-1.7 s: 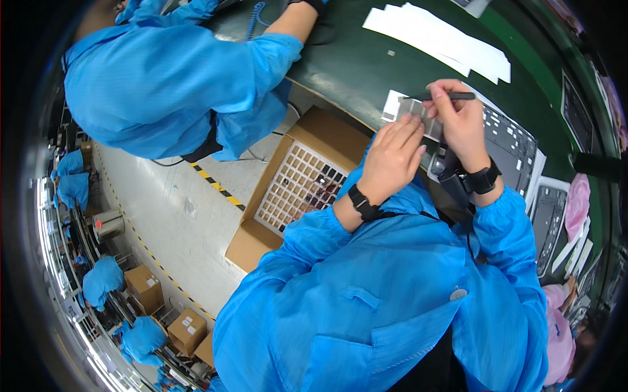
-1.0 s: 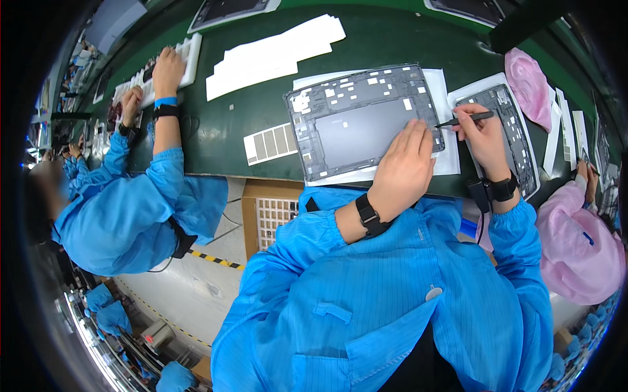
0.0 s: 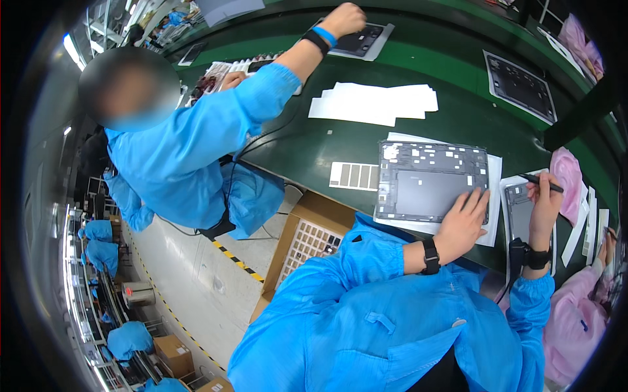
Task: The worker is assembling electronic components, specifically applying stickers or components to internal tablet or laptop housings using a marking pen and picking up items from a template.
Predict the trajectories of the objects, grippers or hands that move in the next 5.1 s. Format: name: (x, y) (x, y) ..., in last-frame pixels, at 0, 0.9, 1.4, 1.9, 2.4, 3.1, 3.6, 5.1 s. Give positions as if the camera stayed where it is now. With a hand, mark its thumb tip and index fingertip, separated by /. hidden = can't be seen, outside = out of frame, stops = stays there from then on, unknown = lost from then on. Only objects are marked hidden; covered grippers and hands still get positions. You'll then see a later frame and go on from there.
black tweezers: (542, 182) (361, 160) (361, 155) (354, 158) (371, 142) (508, 170) (507, 172) (502, 178)
left hand: (483, 232)/(482, 208) (380, 202)/(372, 180) (381, 202)/(373, 181) (379, 200)/(371, 181) (382, 199)/(375, 181) (480, 212)/(476, 194) (478, 208)/(479, 185) (382, 167)/(366, 168)
right hand: (544, 174)/(535, 177) (353, 159)/(356, 164) (353, 156)/(352, 158) (348, 161)/(351, 163) (363, 142)/(358, 143) (505, 164)/(500, 163) (503, 167)/(498, 168) (497, 176)/(501, 178)

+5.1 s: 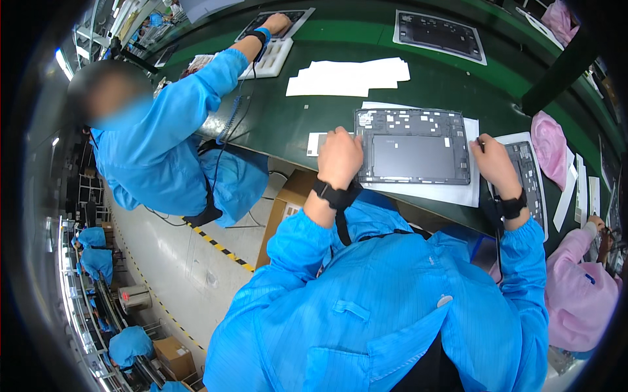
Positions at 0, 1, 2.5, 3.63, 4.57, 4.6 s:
black tweezers: (480, 144) (474, 148) hidden hidden (515, 189) (511, 183)
gray tablet housing on white liner: (412, 146) (421, 136) (503, 69) (468, 50) stops
gray tablet housing on white liner: (439, 35) (439, 35) (439, 35) outside (412, 148) (412, 147)
left hand: (358, 138)/(343, 141) (376, 108)/(372, 111) (473, 46)/(470, 46) outside (370, 153)/(364, 145) (372, 159)/(366, 148)
right hand: (474, 141)/(480, 144) (478, 156)/(483, 157) (532, 77)/(533, 79) (467, 64)/(455, 70) (516, 164)/(498, 163) (528, 157)/(502, 151)

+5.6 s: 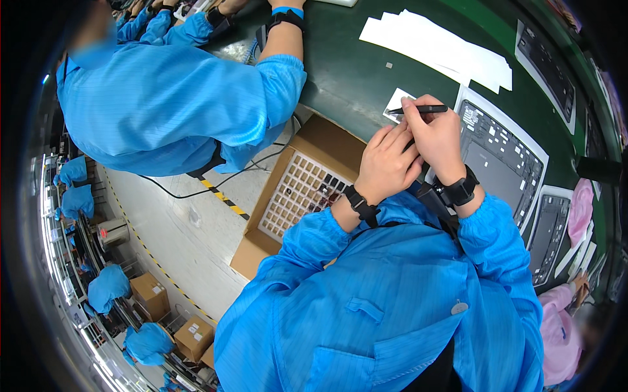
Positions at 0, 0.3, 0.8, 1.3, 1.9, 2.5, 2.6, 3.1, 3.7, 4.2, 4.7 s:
black tweezers: (419, 110) (419, 111) (497, 174) (479, 170) (478, 171) (487, 169) (496, 165) (447, 103) (446, 103) (559, 191) (540, 212)
left hand: (419, 157)/(420, 143) (420, 158)/(421, 142) (417, 154)/(419, 144) (433, 158)/(428, 158) (434, 159)/(427, 161) (441, 156)/(432, 161) (437, 155)/(429, 157) (426, 147)/(431, 124) (426, 148)/(430, 125) (433, 152)/(438, 136) (502, 231)/(511, 221)
right hand: (406, 103)/(408, 110) (406, 103)/(408, 111) (483, 159)/(478, 154) (470, 160)/(465, 155) (468, 162)/(464, 158) (477, 158)/(472, 156) (505, 155)/(490, 155) (440, 95)/(435, 100) (439, 96)/(433, 99) (557, 181)/(550, 176) (538, 208)/(533, 206)

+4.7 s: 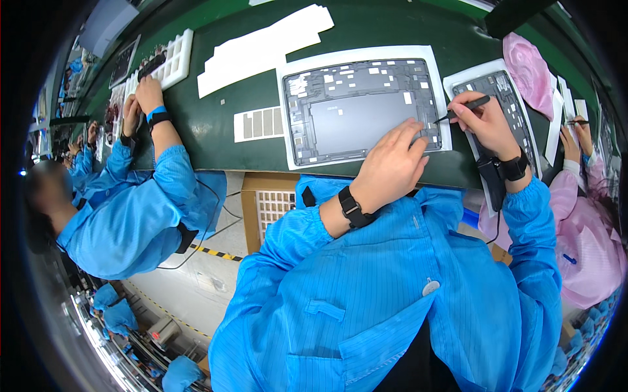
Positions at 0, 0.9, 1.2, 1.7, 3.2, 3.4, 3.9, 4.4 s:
black tweezers: (463, 109) (462, 112) (464, 112) (504, 102) (270, 92) (304, 44) (465, 65) (453, 75)
left hand: (423, 159)/(426, 142) (421, 157)/(428, 135) (432, 157)/(434, 127) (438, 154)/(430, 129) (289, 141)/(272, 120) (287, 142)/(272, 121) (416, 125)/(410, 103) (432, 125)/(427, 101)
right hand: (455, 106)/(451, 108) (453, 110)/(450, 112) (453, 112)/(452, 113) (505, 93)/(496, 93) (257, 91)/(261, 93) (292, 39)/(290, 41) (459, 58)/(452, 56) (444, 72)/(443, 73)

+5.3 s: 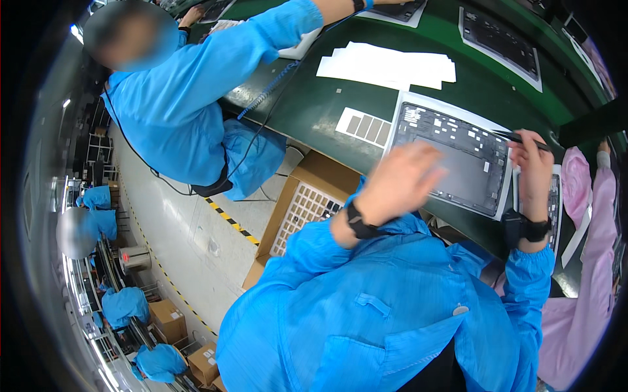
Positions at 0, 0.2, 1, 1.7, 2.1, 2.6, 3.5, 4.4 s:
black tweezers: (522, 140) (417, 112) (388, 112) (521, 134) (548, 224) (551, 249) (549, 227) (542, 230)
gray tablet housing on white liner: (449, 157) (449, 157) (449, 157) (449, 157) (449, 152) (503, 65) (543, 42) (514, 60)
gray tablet housing on white liner: (500, 44) (500, 44) (500, 44) (500, 44) (500, 44) (500, 44) (500, 44) (441, 16)
left hand: (439, 173)/(439, 157) (380, 154)/(376, 132) (388, 160)/(380, 135) (373, 141)/(370, 136) (392, 123)/(383, 125) outside (499, 10)/(494, 8) (397, 2)/(389, 0)
right hand: (526, 132)/(517, 134) (413, 106)/(410, 111) (383, 106)/(380, 112) (528, 127)/(522, 109) (552, 217)/(551, 206) (556, 246)/(555, 237) (553, 224)/(550, 217) (545, 226)/(541, 220)

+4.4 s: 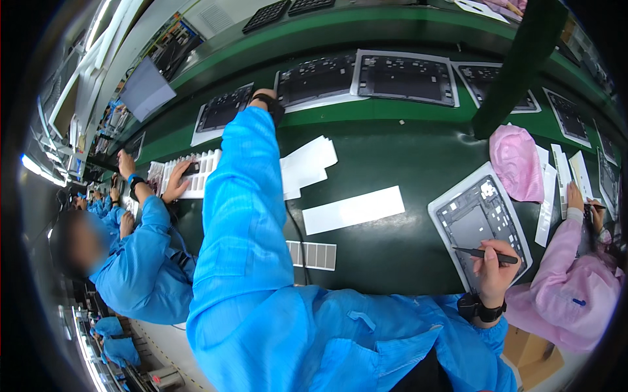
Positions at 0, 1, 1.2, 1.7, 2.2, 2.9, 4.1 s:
black tweezers: (486, 255) (480, 248) (473, 255) (467, 233) (348, 231) (350, 265) (348, 261)
gray tablet housing on white liner: (316, 81) (262, 152) (243, 181) (361, 243) (360, 249) stops
small gray sticker: (453, 247) (442, 244) (432, 255) (429, 231) (320, 240) (325, 267) (325, 269)
left hand: (281, 83)/(275, 83) (174, 82)/(172, 83) (149, 174)/(158, 170) (308, 248)/(306, 238) (315, 269)/(313, 252) (317, 268)/(316, 252) (323, 268)/(317, 250)
right hand: (488, 249)/(482, 245) (484, 240)/(477, 224) (477, 249)/(468, 232) (472, 221)/(464, 207) (342, 227)/(338, 221) (343, 262)/(340, 256) (342, 257)/(341, 258)

